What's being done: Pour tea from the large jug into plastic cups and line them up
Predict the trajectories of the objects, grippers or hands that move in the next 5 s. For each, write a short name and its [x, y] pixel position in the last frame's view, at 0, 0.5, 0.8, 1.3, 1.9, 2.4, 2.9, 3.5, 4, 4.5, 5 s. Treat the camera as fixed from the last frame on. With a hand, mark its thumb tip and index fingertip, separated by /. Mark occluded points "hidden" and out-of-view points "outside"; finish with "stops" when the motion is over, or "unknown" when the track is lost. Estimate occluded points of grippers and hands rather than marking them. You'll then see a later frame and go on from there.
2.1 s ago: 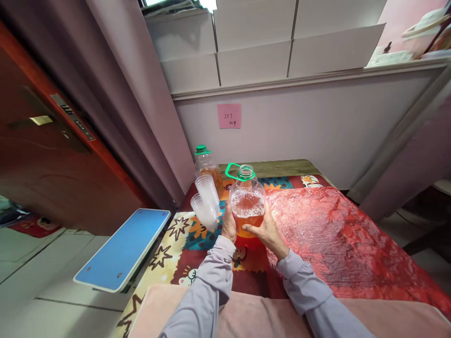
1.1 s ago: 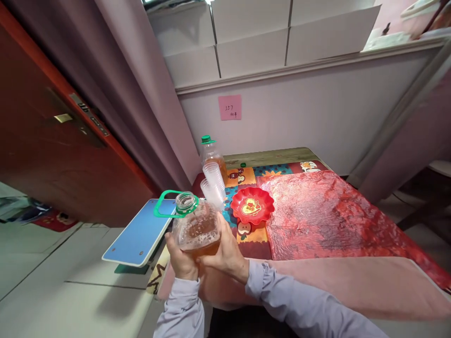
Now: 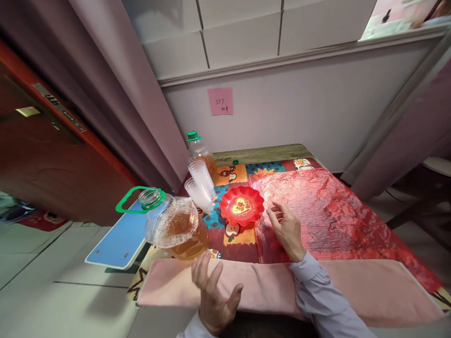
red scalloped bowl: [242, 205] [243, 203] [245, 209] [248, 216] [249, 223] stops
left hand: [236, 277]/[221, 263] [234, 212]/[223, 207] [234, 222]/[222, 216] [234, 229]/[221, 222] [234, 237]/[225, 228] [240, 239]/[229, 229] [241, 241]/[233, 237] [227, 186]/[255, 218] [235, 193]/[257, 225] [244, 219]/[246, 236] [240, 244]/[229, 233]
right hand: [269, 210]/[270, 205] [256, 220]/[256, 210] [269, 214]/[266, 211] [285, 211]/[281, 204] [277, 224]/[275, 217] [268, 236]/[268, 225] [274, 232]/[273, 226] [287, 182]/[266, 216] [285, 190]/[268, 219] [265, 211]/[269, 226] [272, 233]/[275, 228]

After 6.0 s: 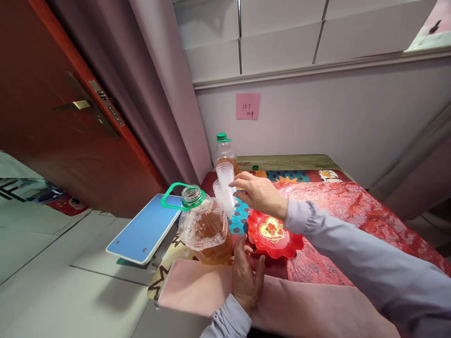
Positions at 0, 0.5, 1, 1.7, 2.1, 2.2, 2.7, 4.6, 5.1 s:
large open tea jug with green handle: [206, 230] [206, 230] [206, 230] [206, 230] [206, 230] [206, 230] [206, 230] [222, 236] [230, 230]
clear plastic cup: [223, 194] [222, 192] [241, 164] [275, 224] [276, 221] stops
left hand: [258, 255]/[245, 236] [263, 266]/[253, 244] unknown
right hand: [235, 193]/[230, 189] [224, 191]/[225, 195] [244, 175]/[247, 177] [279, 228]/[279, 213] [284, 225]/[285, 218] [283, 224]/[284, 219] [283, 224]/[286, 218] [229, 228]/[228, 219] [251, 234]/[262, 200]

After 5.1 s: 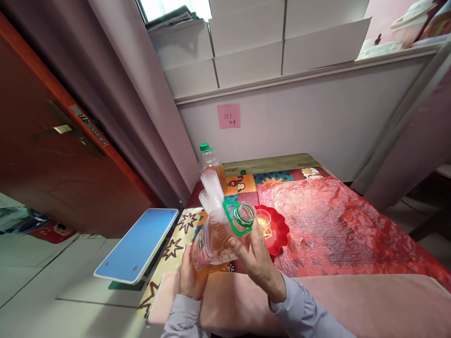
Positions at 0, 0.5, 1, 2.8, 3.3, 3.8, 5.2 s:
large open tea jug with green handle: [217, 238] [212, 237] [209, 234] [206, 240] [207, 239] [206, 241] [208, 237]
right hand: [228, 238]/[239, 204] [221, 238]/[229, 206] [234, 223]/[231, 207] [245, 222]/[236, 214] [245, 222]/[236, 213] [245, 221]/[238, 213] [246, 221]/[240, 213]

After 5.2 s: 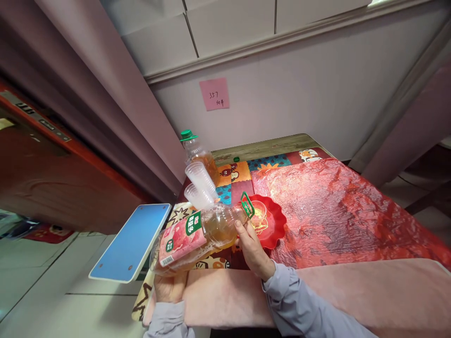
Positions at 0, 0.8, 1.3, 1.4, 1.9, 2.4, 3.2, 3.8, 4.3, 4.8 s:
left hand: [161, 251]/[169, 233] [165, 259]/[167, 233] [164, 256]/[166, 232] [166, 254]/[167, 232] [167, 248]/[170, 231] [164, 256]/[167, 231] [165, 256]/[166, 232] [166, 257]/[166, 232] [163, 258]/[165, 231] [167, 260]/[169, 229]

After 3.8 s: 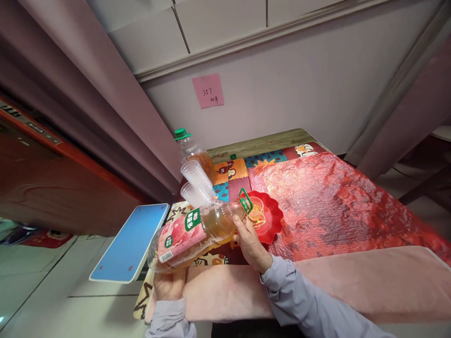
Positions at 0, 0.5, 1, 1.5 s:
left hand: [164, 255]/[163, 232] [161, 257]/[163, 230] [165, 258]/[166, 228] [168, 244]/[172, 227]

